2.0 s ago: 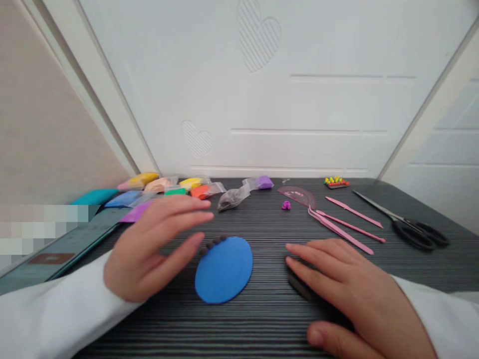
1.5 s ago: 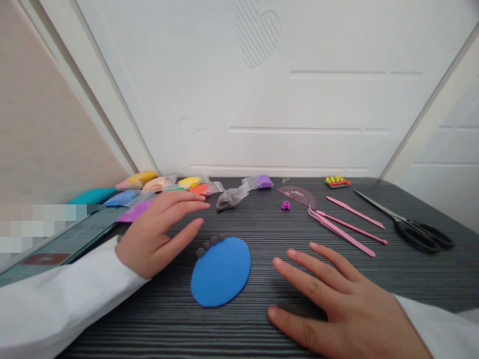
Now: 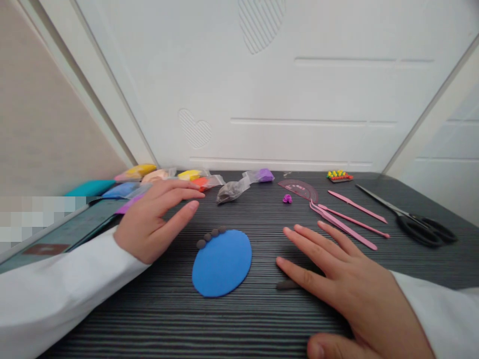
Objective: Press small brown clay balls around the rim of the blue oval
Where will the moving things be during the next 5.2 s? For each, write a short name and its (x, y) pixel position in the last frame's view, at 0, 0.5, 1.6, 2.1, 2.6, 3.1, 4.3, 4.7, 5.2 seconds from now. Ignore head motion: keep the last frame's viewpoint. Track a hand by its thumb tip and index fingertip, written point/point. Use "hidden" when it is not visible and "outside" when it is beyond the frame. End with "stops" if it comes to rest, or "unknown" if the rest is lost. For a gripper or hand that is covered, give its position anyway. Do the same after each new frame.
brown clay piece: (290, 285) (299, 279) hidden hidden (299, 249) (298, 245) hidden hidden hidden
right hand: (304, 349)/(280, 265) (305, 284)/(305, 285) (297, 317)/(273, 278) (299, 337)/(272, 280) (300, 284)/(290, 228) (309, 253)/(290, 234) (246, 245)/(242, 208) (239, 259)/(239, 211) outside/(236, 261)

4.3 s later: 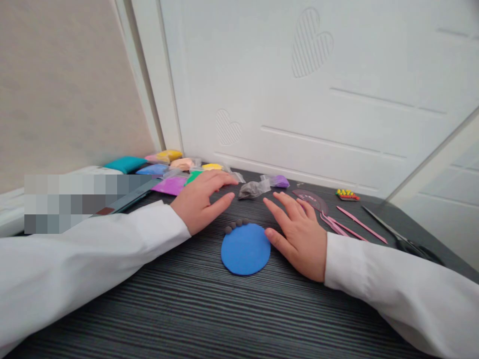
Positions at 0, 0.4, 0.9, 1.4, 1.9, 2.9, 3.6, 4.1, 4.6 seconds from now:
brown clay piece: hidden hidden hidden hidden hidden (300, 276) (302, 264) stops
pink plastic clay knife: (362, 224) (362, 224) (362, 224) (362, 224) (362, 224) (362, 224) (362, 222) (341, 244) (328, 277)
left hand: (234, 198)/(241, 186) (234, 198)/(240, 188) (233, 200)/(241, 190) (234, 202)/(241, 191) (233, 202)/(240, 189) (233, 203)/(240, 188) (233, 207)/(239, 191) stops
right hand: (271, 239)/(268, 207) (266, 248)/(265, 209) (271, 347)/(263, 250) (274, 304)/(259, 256) (261, 334)/(263, 244) (317, 270)/(306, 265) (358, 219)/(358, 221) (349, 249)/(337, 230) (335, 287)/(317, 266)

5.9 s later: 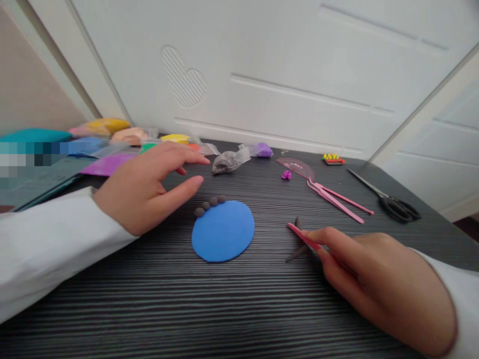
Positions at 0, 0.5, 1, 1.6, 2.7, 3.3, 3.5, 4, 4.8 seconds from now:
brown clay piece: (298, 253) (298, 253) (296, 261) (302, 245) (336, 263) (329, 255) (306, 256) (317, 259) (334, 264)
pink plastic clay knife: (314, 246) (324, 207) (321, 210) stops
right hand: (317, 254)/(304, 243) (328, 209)/(321, 198) (314, 261)/(296, 263) (317, 253)/(293, 246) (321, 286)/(350, 268) (320, 263)/(332, 261) (319, 255)/(311, 251) (320, 255)/(302, 246) (328, 271)/(346, 277)

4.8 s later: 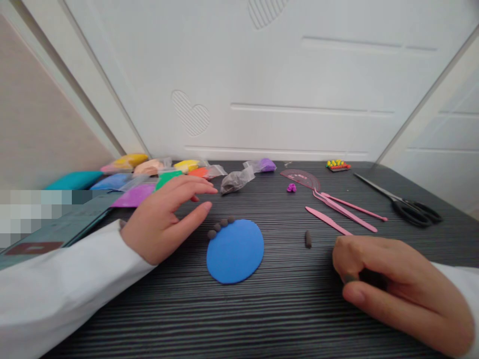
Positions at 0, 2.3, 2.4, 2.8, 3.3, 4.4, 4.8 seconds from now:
brown clay piece: (350, 280) hidden hidden hidden hidden (239, 197) (210, 189)
left hand: (210, 206)/(217, 192) (204, 250)/(220, 241) (202, 251)/(223, 234) (198, 209)/(214, 191) (207, 209)/(220, 195) (225, 203)/(235, 196) (207, 185)/(219, 188)

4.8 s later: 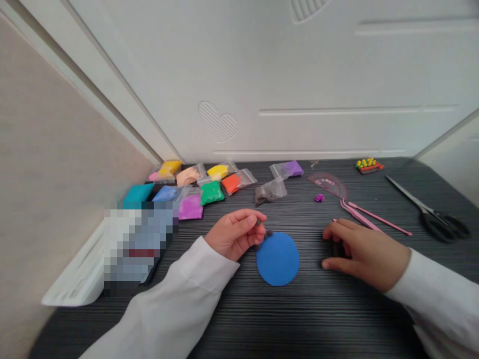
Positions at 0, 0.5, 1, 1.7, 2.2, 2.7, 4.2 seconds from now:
brown clay piece: (260, 221) (253, 206) (252, 203) (252, 204) (252, 204) stops
brown clay piece: (335, 247) (329, 248) (325, 222) (342, 214) (346, 208) (332, 210) (310, 225)
left hand: (259, 220)/(265, 218) (248, 204)/(254, 203) (249, 203)/(254, 202) (250, 203)/(254, 201) (251, 204)/(254, 201) (251, 203)/(255, 201) (252, 204)/(256, 208)
right hand: (326, 257)/(327, 241) (330, 252)/(332, 257) (330, 223)/(323, 217) (346, 216)/(344, 208) (351, 201)/(342, 209) (338, 210)/(329, 202) (310, 227)/(308, 223)

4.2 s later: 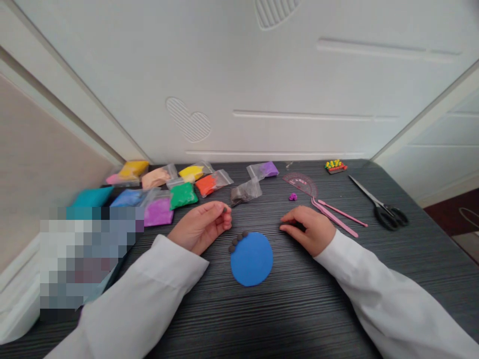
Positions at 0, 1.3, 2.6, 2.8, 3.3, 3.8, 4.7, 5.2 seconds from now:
brown clay piece: (283, 224) hidden (293, 233) (293, 233) hidden hidden hidden hidden
pink plastic clay knife: hidden hidden (314, 227) (314, 218) (330, 225) stops
left hand: (225, 207)/(229, 211) (225, 207)/(229, 210) (226, 209)/(233, 203) (227, 210)/(233, 202) (227, 209)/(233, 203) (227, 209)/(232, 204) (227, 212)/(232, 206) (221, 205)/(224, 213)
right hand: (282, 227)/(282, 223) (261, 244)/(256, 207) (313, 226)/(319, 228) (310, 219)/(315, 220) (270, 250)/(264, 212) (274, 255)/(269, 216) stops

